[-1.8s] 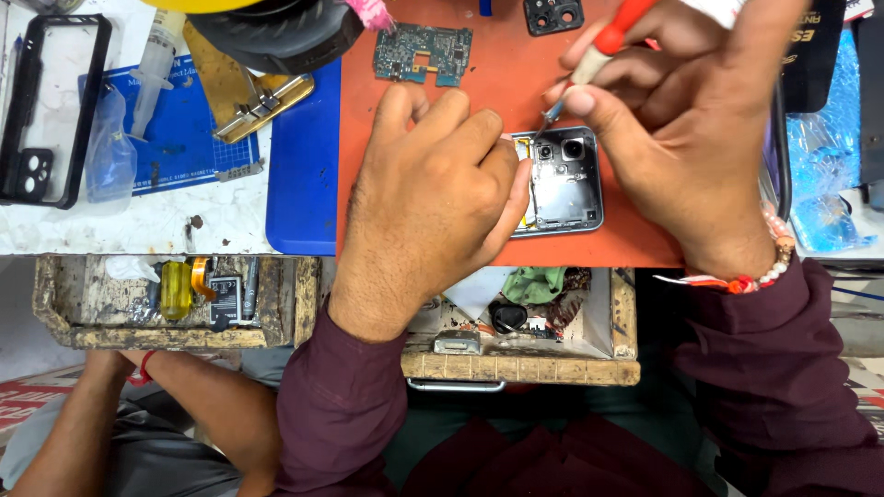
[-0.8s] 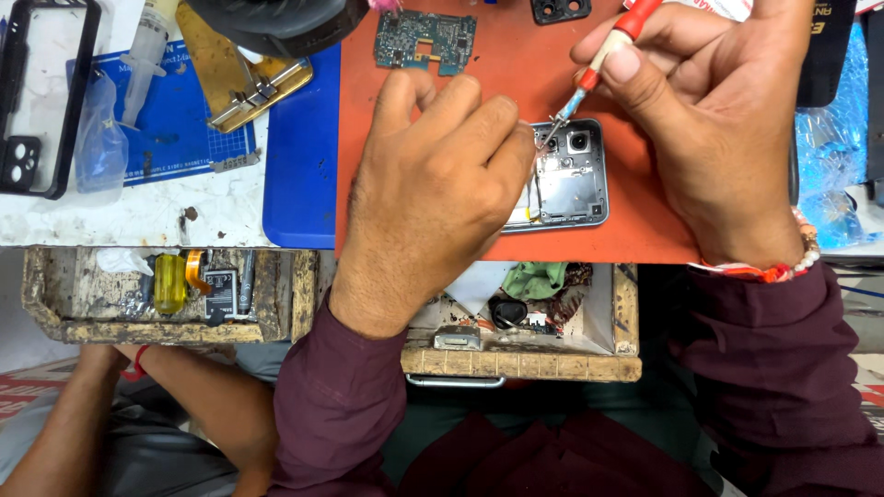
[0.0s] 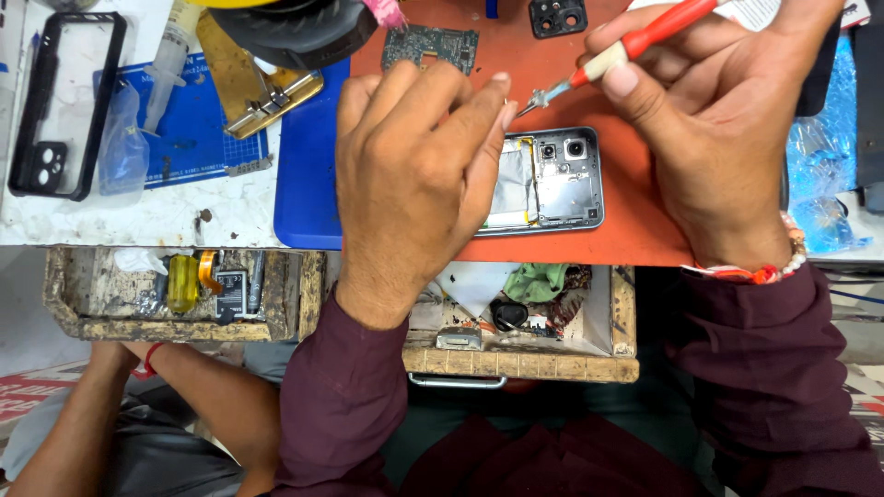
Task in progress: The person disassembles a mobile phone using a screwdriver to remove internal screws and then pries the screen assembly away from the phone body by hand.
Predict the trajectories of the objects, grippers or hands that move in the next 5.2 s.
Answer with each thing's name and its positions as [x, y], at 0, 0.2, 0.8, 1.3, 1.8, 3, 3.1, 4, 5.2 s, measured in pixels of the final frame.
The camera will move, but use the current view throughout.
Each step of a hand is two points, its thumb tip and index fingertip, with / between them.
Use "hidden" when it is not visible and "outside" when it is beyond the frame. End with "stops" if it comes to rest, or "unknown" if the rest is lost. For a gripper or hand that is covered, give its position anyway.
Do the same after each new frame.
red and white screwdriver: [628, 48] [631, 56] [641, 60] [668, 38] [675, 36] [659, 33] [662, 34] [689, 28] [694, 24]
left hand: [504, 117]/[504, 85] [520, 123]/[529, 78] [537, 127]/[531, 92] [554, 66]/[546, 62] [554, 28]/[555, 32] [493, 27]/[497, 22] [487, 31]/[502, 18] [491, 118]/[489, 112] [499, 19]/[489, 12]
right hand: [614, 57]/outside [593, 75]/outside [601, 87]/outside [635, 54]/[728, 8] [647, 41]/[715, 8] [636, 39]/[700, 9] [639, 38]/[703, 8] [657, 31]/[729, 4] [664, 30]/[737, 2]

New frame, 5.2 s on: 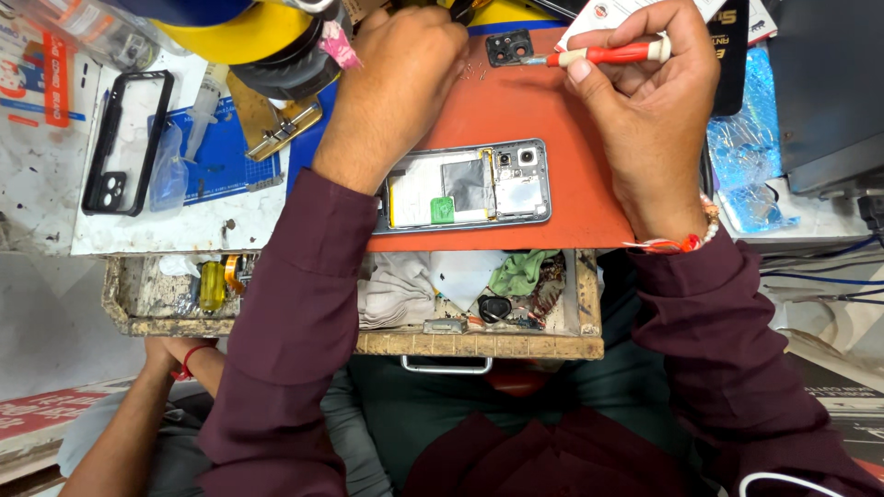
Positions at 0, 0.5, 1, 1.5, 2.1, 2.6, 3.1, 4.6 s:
red and white screwdriver: [597, 55] [595, 57] [582, 63] [575, 79] [624, 115] [596, 151] hidden [587, 175]
left hand: [459, 62]/[452, 57] [490, 91]/[445, 56] [459, 62]/[464, 55] [507, 95]/[507, 78] [407, 180]/[409, 183] [436, 312]/[436, 297] [444, 334]/[441, 301] [146, 287]/[153, 268]
right hand: [576, 61]/[624, 37] [575, 60]/[622, 36] [562, 71]/[609, 47] [557, 83]/[596, 67] [626, 130]/[612, 127] [610, 183]/[593, 156] [628, 211]/[609, 160] [523, 242]/[525, 229]

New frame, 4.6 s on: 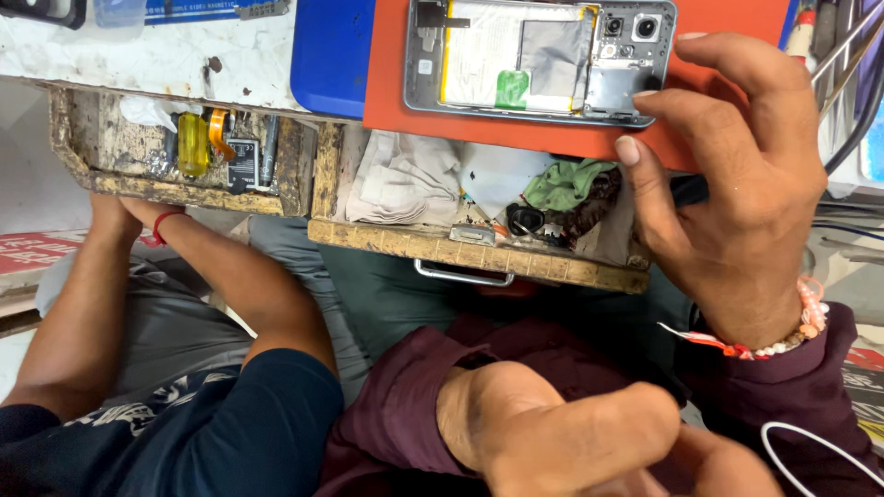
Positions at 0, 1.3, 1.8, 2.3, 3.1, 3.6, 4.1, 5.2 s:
opened blue-framed smartphone: [539, 58] [539, 58] [548, 46] [592, 46] [609, 65] [609, 65] [683, 40] [582, 120]
left hand: [121, 126]/[127, 103] [138, 136]/[148, 111] [163, 144]/[157, 118] [129, 120]/[147, 96] [122, 126]/[142, 106] [395, 317]/[398, 263] [482, 247]/[504, 177] [644, 182]/[548, 78]
right hand: [642, 144]/[663, 125] [434, 153]/[421, 47] [464, 116]/[425, 61] [531, 159]/[516, 132] [510, 375]/[544, 370] [543, 212]/[544, 169] [695, 108]/[689, 104] [711, 187]/[742, 137]

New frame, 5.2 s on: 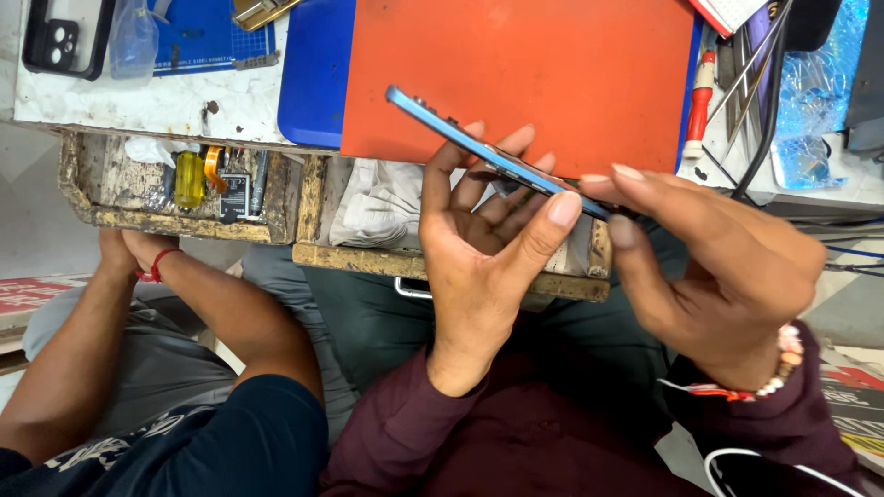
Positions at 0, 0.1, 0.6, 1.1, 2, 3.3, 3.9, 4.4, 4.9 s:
opened blue-framed smartphone: [504, 159] [507, 156] [513, 96] [510, 85] [514, 87] [526, 85] [611, 161] stops
left hand: [563, 206]/[484, 126] [563, 202]/[486, 124] [583, 168]/[492, 83] [576, 152]/[499, 77] [574, 150]/[497, 72] [593, 158]/[501, 77] [604, 209]/[610, 175] [600, 211]/[613, 183] [593, 204]/[611, 178]
right hand: [617, 207]/[630, 166] [604, 201]/[606, 162] [629, 194]/[602, 108] [612, 180]/[584, 90] [642, 184]/[610, 138] [638, 186]/[600, 140] [622, 272]/[596, 259] [615, 263]/[593, 262] [597, 269]/[581, 256]

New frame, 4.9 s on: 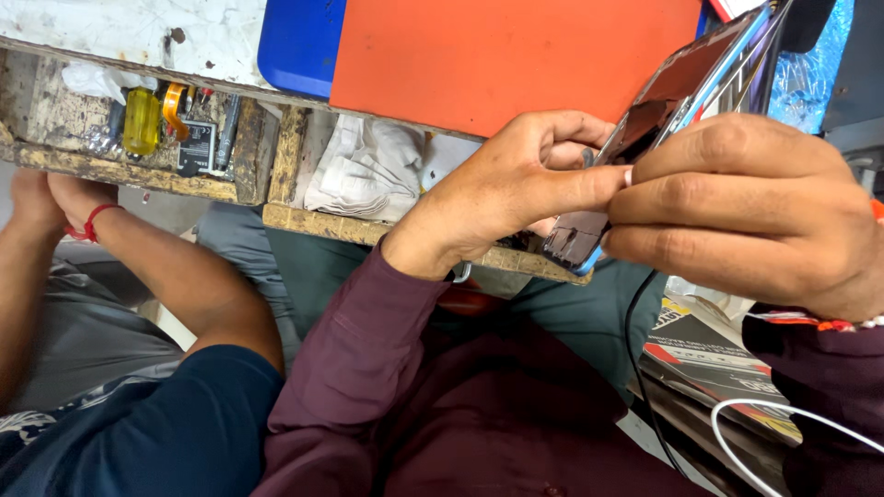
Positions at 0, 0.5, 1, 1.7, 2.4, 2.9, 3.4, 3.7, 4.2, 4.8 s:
opened blue-framed smartphone: [649, 133] [646, 119] [538, 78] [528, 85] [532, 86] [512, 77] [522, 66] [526, 62] [526, 60] [513, 74]
left hand: [624, 176]/[631, 155] [619, 148]/[625, 143] [505, 84]/[566, 54] [512, 100]/[541, 52] [525, 102]/[538, 50] [544, 176]/[530, 44] [563, 184]/[542, 44] [563, 189]/[547, 42] [562, 190]/[541, 44] [562, 169]/[543, 37]
right hand: [624, 244]/[611, 229] [617, 240]/[598, 224] [594, 196]/[633, 125] [584, 185]/[600, 127] [572, 193]/[663, 225] [571, 191]/[649, 225] [588, 193]/[649, 207] [585, 196]/[650, 204] [587, 192]/[643, 208] [597, 190]/[639, 186]

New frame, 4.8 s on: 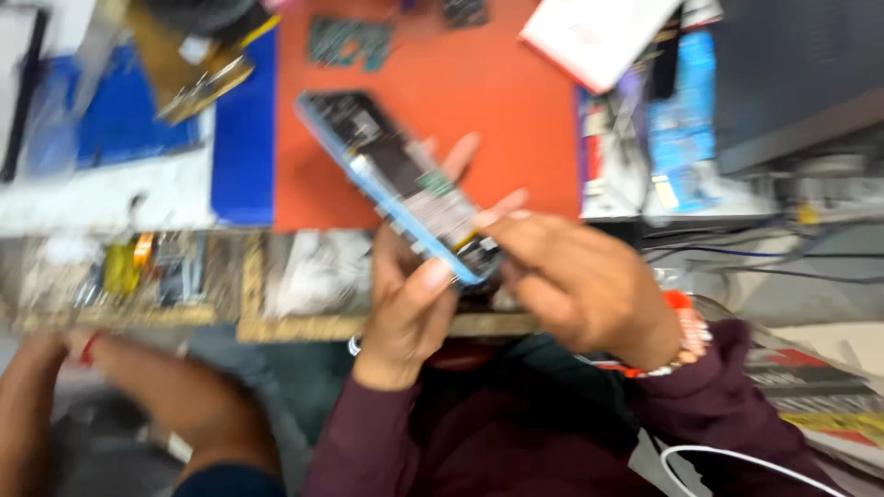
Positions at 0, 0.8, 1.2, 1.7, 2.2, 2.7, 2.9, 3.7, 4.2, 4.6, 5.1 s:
opened blue-framed smartphone: [401, 184] [390, 185] [391, 221] [440, 223] [461, 224] [462, 236] [459, 252] [478, 278] [478, 268] [526, 215] [512, 195]
left hand: [447, 265]/[431, 138] [397, 256]/[397, 175] [415, 260]/[408, 183] [467, 302]/[467, 176] [492, 321]/[496, 171] [464, 334]/[496, 162] [448, 365]/[503, 177] [453, 398]/[544, 210] [493, 392]/[516, 204] [545, 301]/[449, 179] [521, 278]/[428, 167]
right hand: [502, 261]/[525, 260] [519, 278]/[525, 270] [494, 301]/[504, 297] [543, 283]/[563, 307] [556, 289]/[577, 309] [568, 307]/[573, 315] [564, 342]/[568, 346] [567, 374]/[578, 393] [564, 361]/[582, 367] [622, 224]/[636, 163] [563, 211]/[593, 105]

